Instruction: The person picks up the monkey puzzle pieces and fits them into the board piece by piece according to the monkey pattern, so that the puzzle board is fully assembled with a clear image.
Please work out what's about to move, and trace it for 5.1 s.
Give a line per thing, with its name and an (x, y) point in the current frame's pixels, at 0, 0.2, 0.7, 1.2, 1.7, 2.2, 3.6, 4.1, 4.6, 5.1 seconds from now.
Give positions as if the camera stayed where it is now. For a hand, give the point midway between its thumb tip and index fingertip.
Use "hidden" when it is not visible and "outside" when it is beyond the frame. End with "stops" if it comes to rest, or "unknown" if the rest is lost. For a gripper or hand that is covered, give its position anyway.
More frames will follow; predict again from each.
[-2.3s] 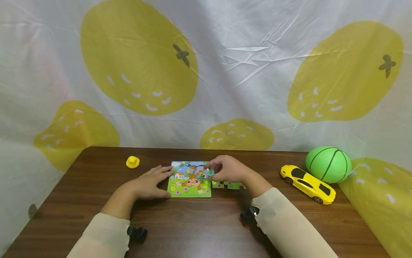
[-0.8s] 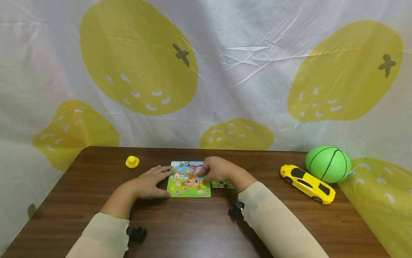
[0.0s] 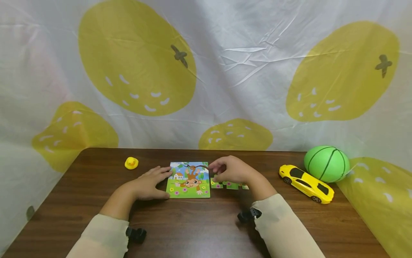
green corner puzzle piece with yellow and pink flowers: (216, 184) (216, 184) (216, 183) (216, 183) (207, 183) (180, 186) (175, 188) stops
right hand: (213, 172) (217, 173) (218, 179) (219, 180) (210, 179) (186, 182) (180, 185) (180, 185) (181, 185) (182, 179)

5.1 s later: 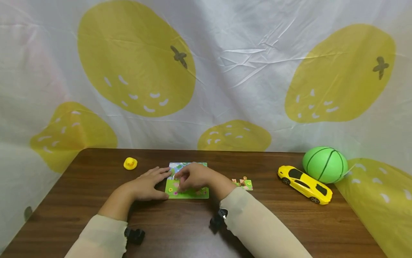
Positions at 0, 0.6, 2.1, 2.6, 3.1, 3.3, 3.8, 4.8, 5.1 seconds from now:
green edge puzzle piece with pink flower: (231, 184) (231, 184) (229, 184) (223, 179) (196, 183) (189, 182) (186, 187) (186, 191) (185, 191)
right hand: (181, 180) (211, 168) (232, 182) (225, 178) (199, 180) (193, 178) (191, 184) stops

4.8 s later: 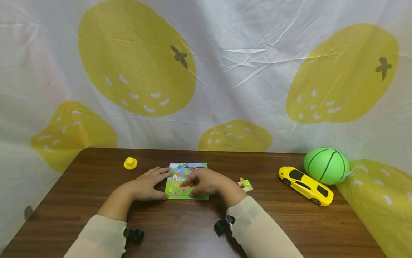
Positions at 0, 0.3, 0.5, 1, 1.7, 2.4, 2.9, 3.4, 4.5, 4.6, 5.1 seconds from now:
green corner puzzle piece with monkey hand: (246, 185) (246, 185) (246, 185) (246, 185) (246, 185) (245, 185) (245, 185) (243, 184) (220, 183) (216, 183) (202, 187)
right hand: (190, 188) (190, 187) (190, 187) (192, 177) (233, 169) (246, 177) (245, 182) (243, 181) (222, 175) (219, 175) (204, 177)

